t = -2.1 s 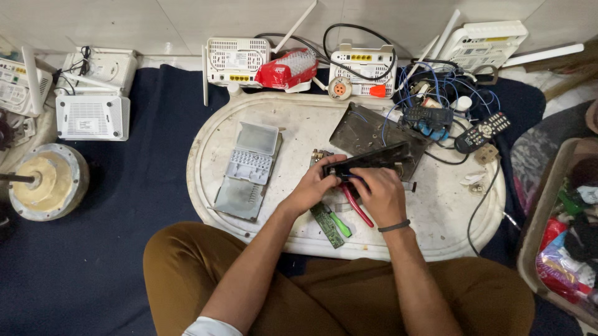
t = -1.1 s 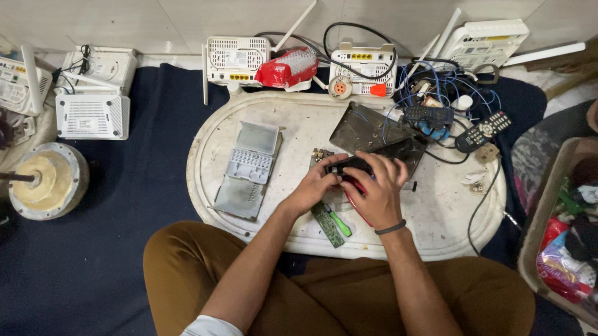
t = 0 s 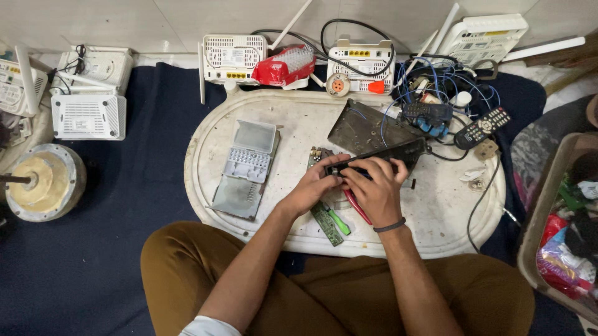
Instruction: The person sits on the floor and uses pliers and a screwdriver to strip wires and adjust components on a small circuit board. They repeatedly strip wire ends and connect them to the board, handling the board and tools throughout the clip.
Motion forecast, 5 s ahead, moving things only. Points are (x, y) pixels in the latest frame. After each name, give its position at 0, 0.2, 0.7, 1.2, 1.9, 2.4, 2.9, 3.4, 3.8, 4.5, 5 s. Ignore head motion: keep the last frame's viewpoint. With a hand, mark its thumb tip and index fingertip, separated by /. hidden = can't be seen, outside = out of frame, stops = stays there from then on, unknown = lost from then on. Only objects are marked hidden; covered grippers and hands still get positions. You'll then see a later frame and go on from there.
long black plastic panel: (376, 157) (375, 156) (373, 157) (341, 117) (339, 119) (341, 121) (345, 124) (346, 123) (350, 127) (359, 138) (362, 146)
red-handled pliers: (350, 196) (350, 196) (350, 196) (350, 196) (350, 196) (350, 196) (350, 196) (344, 178) (347, 189) stops
left hand: (338, 181)/(349, 158) (339, 180)/(349, 158) (337, 176)/(345, 156) (305, 153)/(312, 131) (304, 152)/(310, 133) (303, 151)/(310, 133) (308, 153)/(315, 136) (307, 152)/(313, 135) (310, 154)/(318, 137) (318, 158)/(327, 141) (320, 162)/(331, 146)
right hand: (346, 178)/(346, 172) (347, 178)/(346, 172) (348, 174)/(350, 161) (338, 184)/(341, 175) (307, 212)/(308, 200) (354, 173)/(356, 170) (352, 206)/(364, 199) (363, 194)/(369, 191) (390, 209)/(397, 205) (387, 201)/(380, 196) (384, 202)/(380, 200)

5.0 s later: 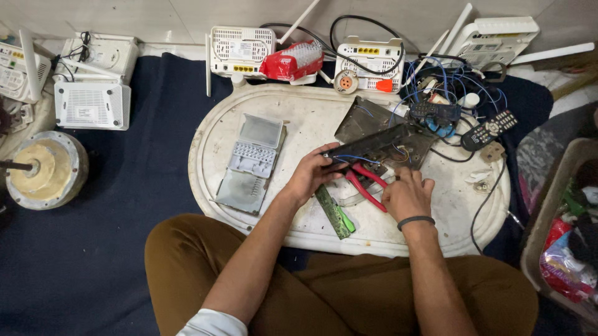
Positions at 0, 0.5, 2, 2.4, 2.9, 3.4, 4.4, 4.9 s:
left hand: (327, 161)/(337, 145) (326, 159)/(336, 145) (345, 174)/(349, 157) (347, 177)/(350, 157) (349, 177)/(350, 157) (340, 170)/(348, 154) (345, 178)/(349, 157) (347, 175)/(351, 157)
right hand: (388, 202)/(384, 201) (359, 178)/(361, 172) (349, 180)/(351, 175) (348, 181)/(353, 180) (349, 181)/(352, 178) (348, 178)/(352, 173) (349, 180)/(351, 178) (348, 180)/(351, 178)

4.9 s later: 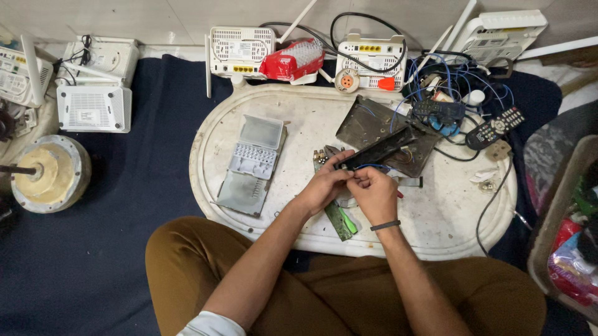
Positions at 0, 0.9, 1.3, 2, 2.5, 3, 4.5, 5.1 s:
long black plastic panel: (374, 150) (373, 152) (374, 152) (374, 149) (374, 149) (374, 149) (369, 135) (371, 135)
left hand: (348, 173)/(353, 154) (345, 168)/(351, 154) (347, 170)/(352, 154) (352, 175)/(353, 154) (350, 178)/(354, 154) (352, 176)/(354, 154) (331, 159)/(341, 142) (325, 157)/(339, 140)
right hand: (350, 178)/(353, 176) (348, 178)/(350, 175) (348, 177)/(350, 175) (351, 181)/(353, 176) (350, 180)/(352, 178) (350, 180)/(354, 180) (370, 162)/(367, 166) (375, 164)/(376, 159)

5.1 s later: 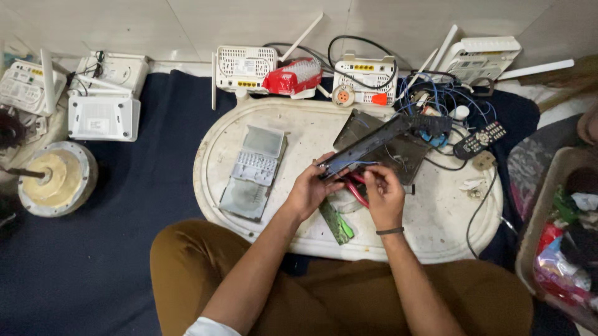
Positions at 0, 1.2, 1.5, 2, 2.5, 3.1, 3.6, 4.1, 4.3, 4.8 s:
long black plastic panel: (363, 147) (312, 146) (313, 146) (314, 152) stops
red-handled pliers: (356, 184) (356, 184) (356, 184) (356, 184) (357, 183) (367, 177) stops
green-handled screwdriver: (343, 224) (343, 224) (343, 224) (343, 224) (343, 224) (343, 224) (343, 224) (343, 224) (346, 222) (354, 216)
narrow green circuit board: (331, 218) (331, 218) (331, 218) (331, 218) (331, 218) (331, 218) (335, 221) (328, 223) (333, 214) (304, 190)
left hand: (321, 169)/(334, 153) (289, 170)/(284, 163) (290, 173)/(285, 166) (303, 180)/(288, 151) (344, 198)/(350, 177) (330, 205)/(325, 188) (333, 207)/(309, 191) (329, 201)/(314, 191) (327, 187)/(318, 186) (306, 162)/(321, 167)
right hand: (368, 175)/(369, 171) (352, 186)/(355, 181) (354, 185)/(357, 181) (376, 177)/(379, 172) (365, 189)/(372, 178) (377, 180)/(379, 170) (350, 191)/(351, 186) (340, 220)/(347, 224) (337, 224)/(345, 218) (347, 206)/(354, 212)

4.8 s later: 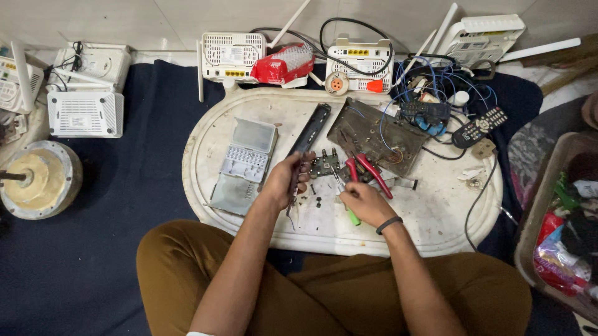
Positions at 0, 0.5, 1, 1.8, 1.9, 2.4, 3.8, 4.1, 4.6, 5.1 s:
green-handled screwdriver: (349, 209) (351, 180) (359, 183) (373, 188) (391, 166) (382, 189) (379, 196) stops
narrow green circuit board: (294, 185) (309, 181) (320, 180) (328, 177) (328, 177) (331, 183) (345, 190) stops
left hand: (299, 152)/(315, 157) (312, 157)/(330, 159) (329, 174)/(335, 156) (334, 177)/(341, 164) (335, 177)/(342, 164) (338, 186)/(346, 163) (348, 193)/(356, 164) stops
right hand: (342, 196)/(350, 202) (354, 183)/(347, 166) (367, 169)/(356, 166) (380, 176)/(364, 156) (371, 183)/(365, 157) (356, 176)/(358, 168) stops

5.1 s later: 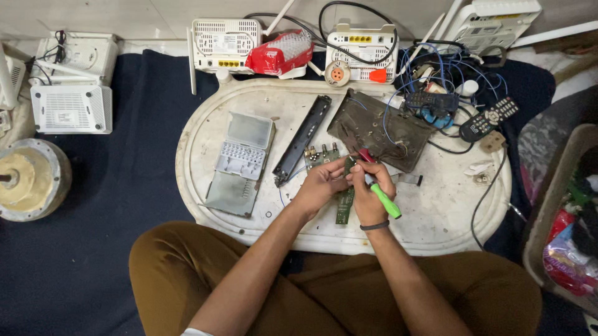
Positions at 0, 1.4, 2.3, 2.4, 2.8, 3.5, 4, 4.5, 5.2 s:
green-handled screwdriver: (381, 196) (382, 196) (382, 197) (381, 196) (379, 196) (398, 185) (396, 185) stops
right hand: (356, 168)/(358, 165) (356, 167)/(358, 166) (356, 167)/(360, 165) (355, 167)/(360, 165) (353, 167)/(356, 165) (368, 161)/(366, 165) stops

